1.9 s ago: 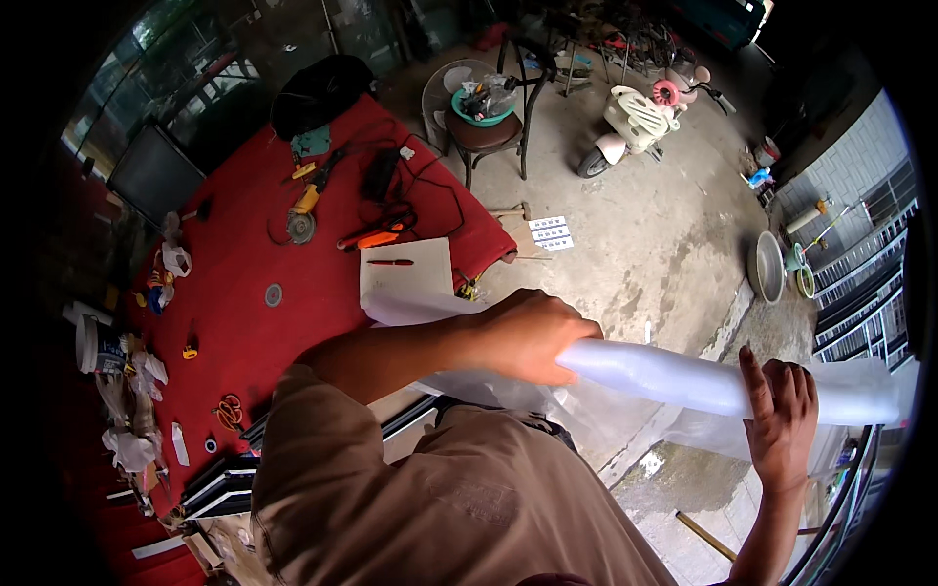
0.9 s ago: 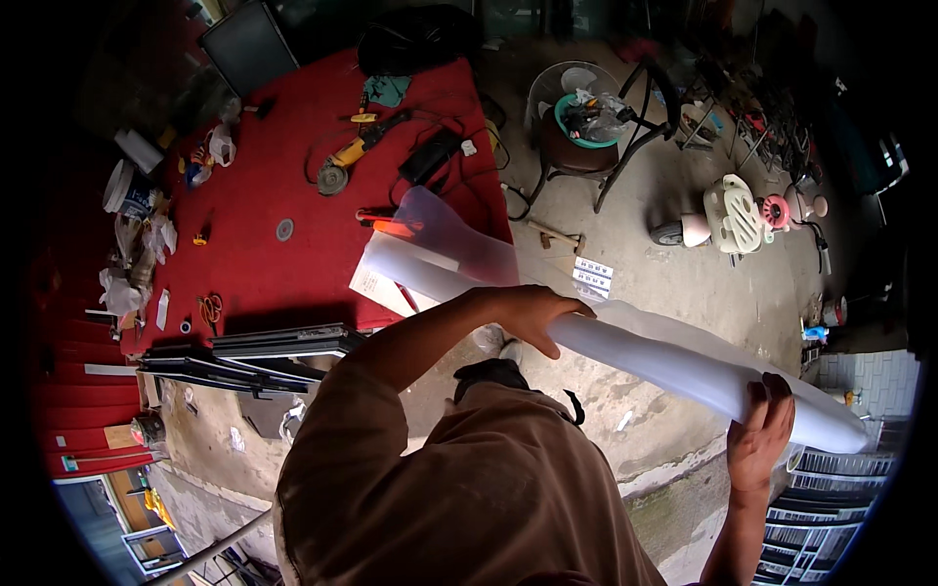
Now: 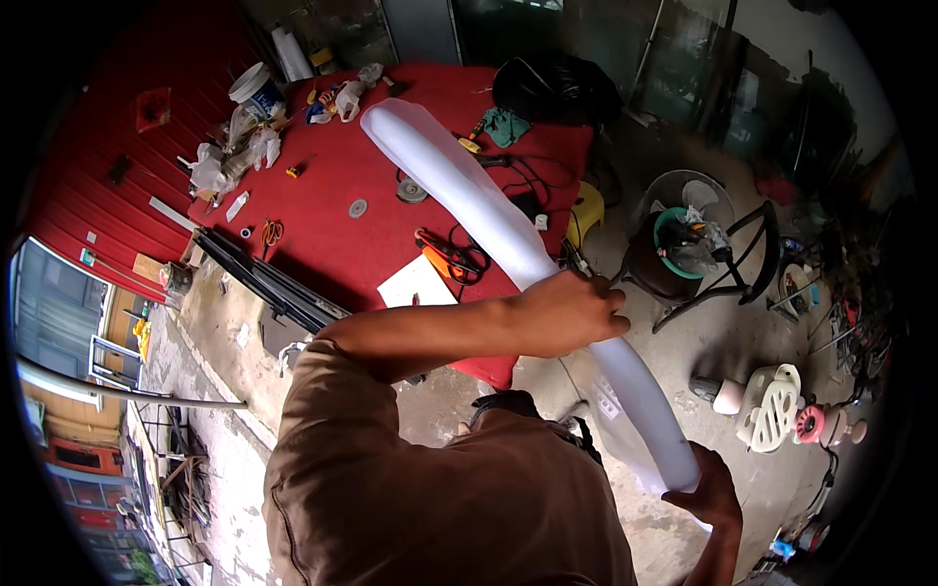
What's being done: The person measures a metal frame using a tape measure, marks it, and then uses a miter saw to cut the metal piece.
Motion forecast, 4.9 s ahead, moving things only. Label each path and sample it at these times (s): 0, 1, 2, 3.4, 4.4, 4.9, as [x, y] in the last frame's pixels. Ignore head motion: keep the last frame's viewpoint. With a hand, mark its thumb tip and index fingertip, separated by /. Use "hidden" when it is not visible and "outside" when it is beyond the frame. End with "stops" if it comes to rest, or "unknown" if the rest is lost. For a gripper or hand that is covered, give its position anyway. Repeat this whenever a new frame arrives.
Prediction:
roll of white mesh screen: [550, 281] [568, 253] [395, 62] [339, 120] stops
pliers with blue and yellow handles: hidden hidden hidden hidden [649, 242] [596, 201]
left hand: [586, 334]/[613, 321] [554, 265]/[589, 238] [362, 130]/[351, 93] [534, 245]/[534, 203] [536, 243]/[530, 202] [625, 236]/[620, 249]
right hand: [672, 497]/[690, 446] [683, 257]/[673, 229] [462, 36]/[440, 20] [652, 237]/[656, 245] [648, 243]/[647, 257] [625, 220]/[626, 234]

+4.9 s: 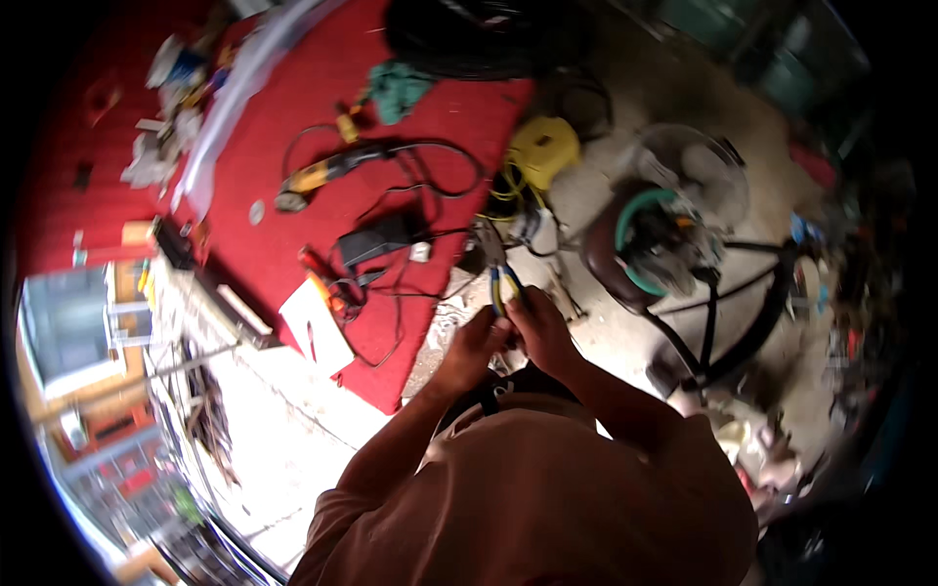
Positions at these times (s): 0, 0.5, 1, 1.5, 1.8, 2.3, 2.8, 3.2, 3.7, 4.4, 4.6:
pliers with blue and yellow handles: [498, 267] [351, 404] [284, 506] [239, 469] [215, 444] [181, 400] [164, 364] [174, 332] [166, 294] [162, 259] [163, 258]
left hand: [520, 333]/[520, 333] [386, 441]/[374, 440] [300, 525]/[309, 520] [250, 481]/[260, 480] [222, 459]/[229, 460] [185, 412]/[191, 413] [167, 370]/[171, 369] [166, 351]/[172, 349] [158, 327]/[161, 325] [190, 341]/[194, 341] [186, 330]/[190, 329]
right hand: [524, 315]/[527, 324] [376, 424]/[390, 427] [298, 514]/[308, 508] [248, 476]/[256, 472] [222, 447]/[228, 445] [186, 402]/[190, 402] [167, 369]/[171, 367] [174, 331]/[178, 334] [207, 267]/[209, 269] [163, 263]/[166, 262] [164, 260]/[166, 259]

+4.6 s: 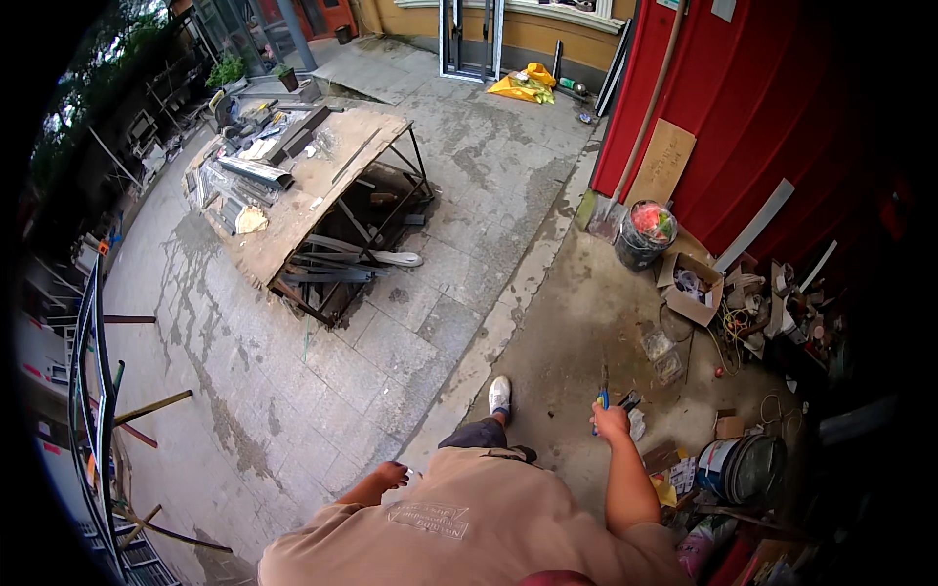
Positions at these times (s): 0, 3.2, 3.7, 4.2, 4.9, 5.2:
pliers with blue and yellow handles: [604, 393] [453, 68] [382, 54] [382, 61] [293, 80] [285, 81]
right hand: [597, 409]/[597, 421] [453, 69]/[458, 71] [383, 55]/[388, 57] [383, 63]/[384, 63] [297, 78]/[298, 82] [288, 78]/[289, 81]

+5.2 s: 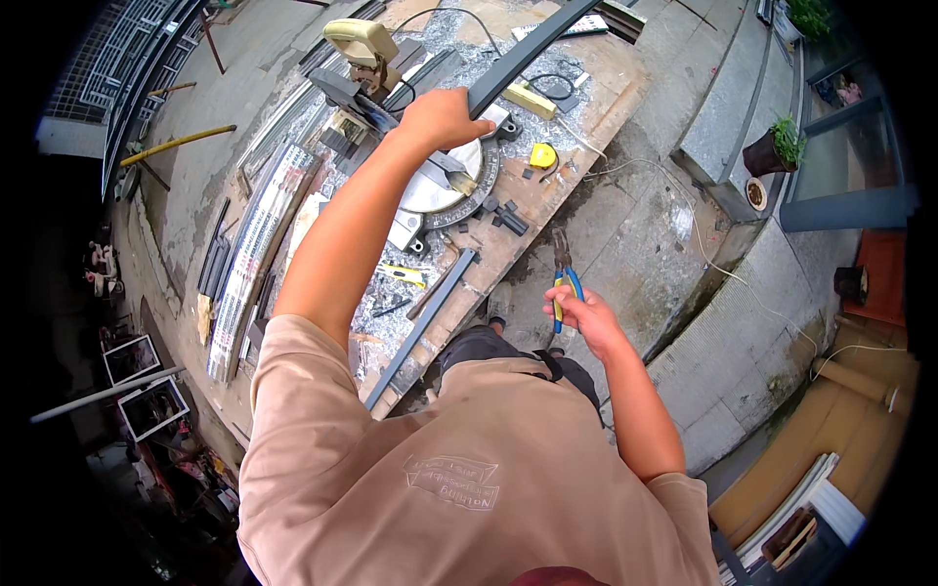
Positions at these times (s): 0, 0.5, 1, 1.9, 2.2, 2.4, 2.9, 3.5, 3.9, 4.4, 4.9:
pliers with blue and yellow handles: [564, 271] [533, 260] [553, 280] [557, 276] [553, 274] [552, 273] [556, 279] [552, 281] [554, 278] [549, 276] [544, 292]
long gray metal frame profile: [550, 32] [569, 75] [606, 102] [616, 116] [616, 118] [619, 121] [622, 131] [624, 129] [628, 130] [628, 139] [618, 134]
left hand: [486, 128]/[459, 105] [531, 145]/[511, 135] [587, 171]/[566, 162] [600, 175]/[573, 172] [600, 176]/[577, 170] [601, 178]/[579, 171] [605, 182]/[590, 178] [600, 177]/[589, 176] [610, 185]/[590, 179] [613, 190]/[590, 180] [601, 183]/[581, 174]
right hand: [561, 293]/[551, 294] [524, 292]/[501, 287] [540, 319]/[519, 321] [557, 305]/[531, 334] [557, 299]/[528, 331] [553, 296]/[522, 328] [552, 305]/[521, 329] [548, 310]/[514, 326] [554, 305]/[520, 322] [548, 291]/[516, 318] [541, 311]/[514, 339]

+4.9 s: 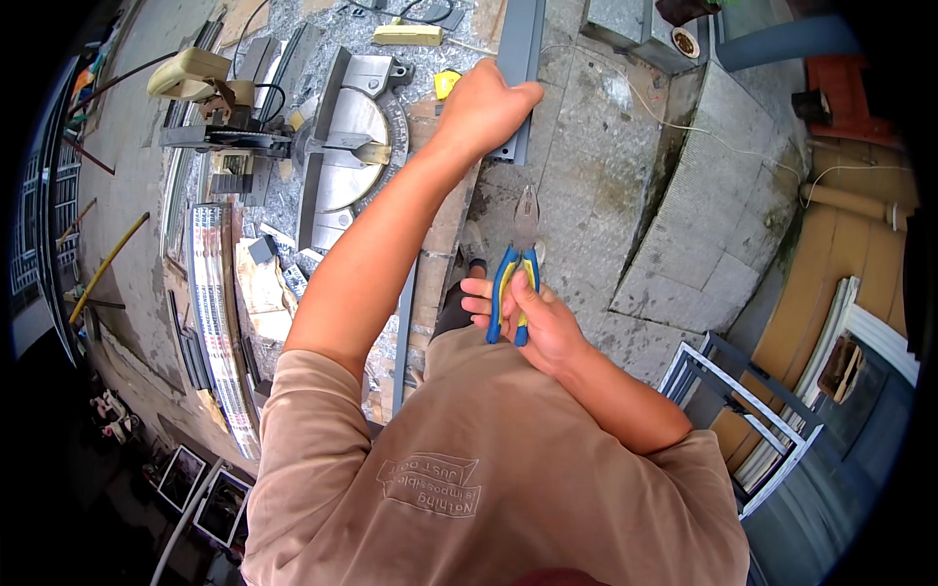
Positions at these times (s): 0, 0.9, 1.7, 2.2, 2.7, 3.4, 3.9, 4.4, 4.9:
pliers with blue and yellow handles: [520, 252] [596, 272] [532, 230] [481, 174] [444, 137] stops
long gray metal frame profile: [522, 29] outside outside outside outside outside outside [416, 28] [395, 45]
left hand: [531, 91]/[501, 89] [513, 71]/[504, 83] [518, 93]/[484, 95] [526, 92]/[490, 95] [498, 109]/[464, 103] [486, 146]/[453, 134] [377, 235]/[356, 222] [374, 194]/[361, 188] [357, 228]/[349, 225]
right hand: [524, 268]/[508, 311] [584, 281]/[579, 312] [534, 245]/[558, 258] [499, 174]/[497, 160] [476, 157]/[461, 153] outside [439, 40]/[418, 28] [433, 31]/[412, 21] [415, 59]/[390, 49]

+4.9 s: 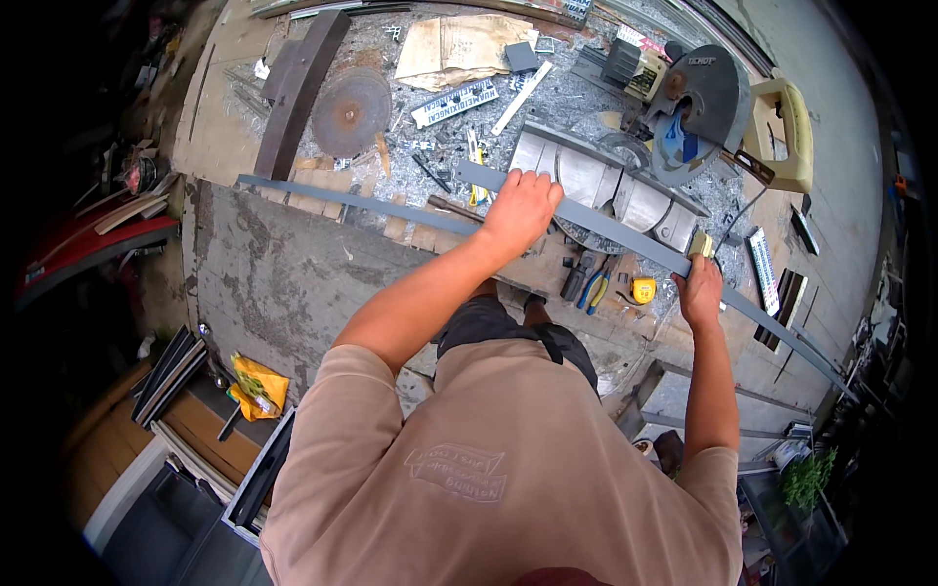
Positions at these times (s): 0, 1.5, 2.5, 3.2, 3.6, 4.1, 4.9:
long gray metal frame profile: [696, 274] [562, 191] [649, 207] [622, 188] stops
yellow tape measure: [643, 289] [643, 289] [643, 289] [642, 292] [603, 318] [680, 299] [639, 259]
left hand: [543, 206]/[547, 196] [364, 141]/[369, 110] [363, 109]/[369, 98] [481, 249]/[484, 238] [597, 308]/[591, 308] [460, 230]/[449, 231] [403, 145]/[424, 148]
right hand: [677, 278]/[693, 261] [635, 242]/[645, 208] [624, 310]/[642, 290] [637, 296]/[649, 285] [602, 315]/[605, 317] [675, 304]/[675, 301] [633, 252]/[639, 259]

